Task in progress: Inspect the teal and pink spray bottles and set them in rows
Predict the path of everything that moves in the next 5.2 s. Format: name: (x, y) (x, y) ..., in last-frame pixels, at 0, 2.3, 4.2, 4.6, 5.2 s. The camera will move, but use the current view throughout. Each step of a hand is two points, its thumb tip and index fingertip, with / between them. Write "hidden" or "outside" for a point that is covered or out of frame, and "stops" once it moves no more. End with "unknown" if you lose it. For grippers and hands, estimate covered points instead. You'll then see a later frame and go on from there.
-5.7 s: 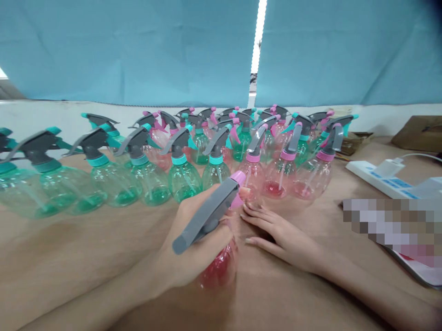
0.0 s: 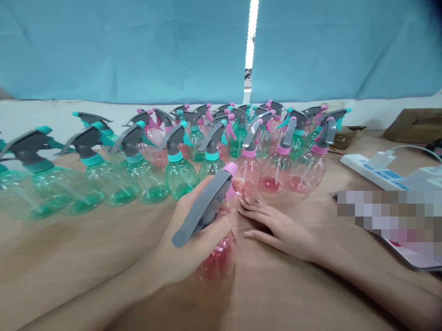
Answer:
pink spray bottle: hidden (217, 239) hidden (234, 240) (319, 234)
right hand: (246, 237)/(236, 211) (246, 237)/(237, 210) (247, 252)/(236, 210) (263, 282)/(244, 217) (312, 271)/(306, 203)

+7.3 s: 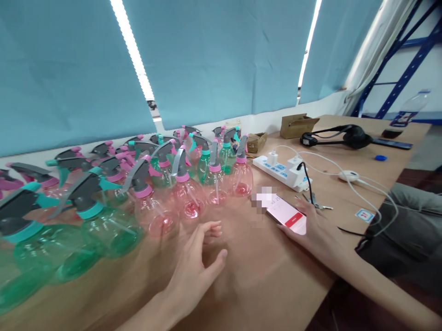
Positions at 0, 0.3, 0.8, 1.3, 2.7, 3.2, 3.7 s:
left hand: (221, 250)/(219, 229) (223, 249)/(222, 229) (217, 254)/(216, 232) outside/(104, 323) unknown
right hand: (282, 222)/(295, 198) (288, 219)/(298, 197) (284, 219)/(293, 195) (148, 311)/(142, 285) outside outside outside

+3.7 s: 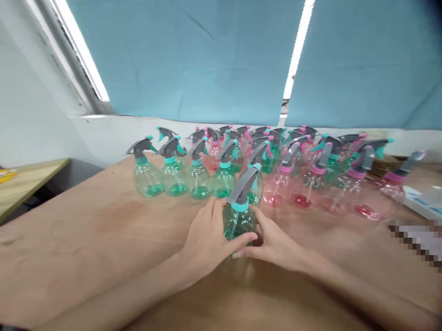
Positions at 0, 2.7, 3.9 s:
teal spray bottle: (240, 221) (292, 190) (306, 197)
left hand: (253, 234)/(232, 205) (277, 203)/(280, 196) (289, 199)/(288, 196)
right hand: (236, 255)/(234, 205) (283, 238)/(273, 214) (283, 238)/(273, 213)

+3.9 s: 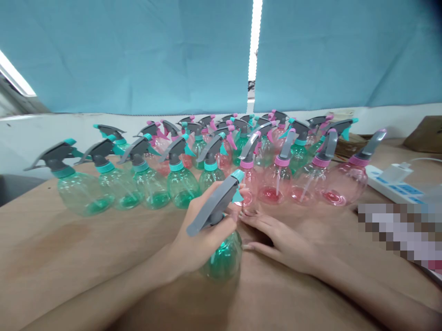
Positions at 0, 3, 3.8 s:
teal spray bottle: (221, 241) hidden (231, 240)

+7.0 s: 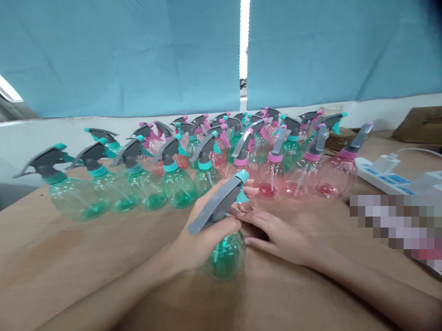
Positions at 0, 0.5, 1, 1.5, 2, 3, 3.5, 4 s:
left hand: (242, 224)/(252, 207) (235, 222)/(246, 215) unknown

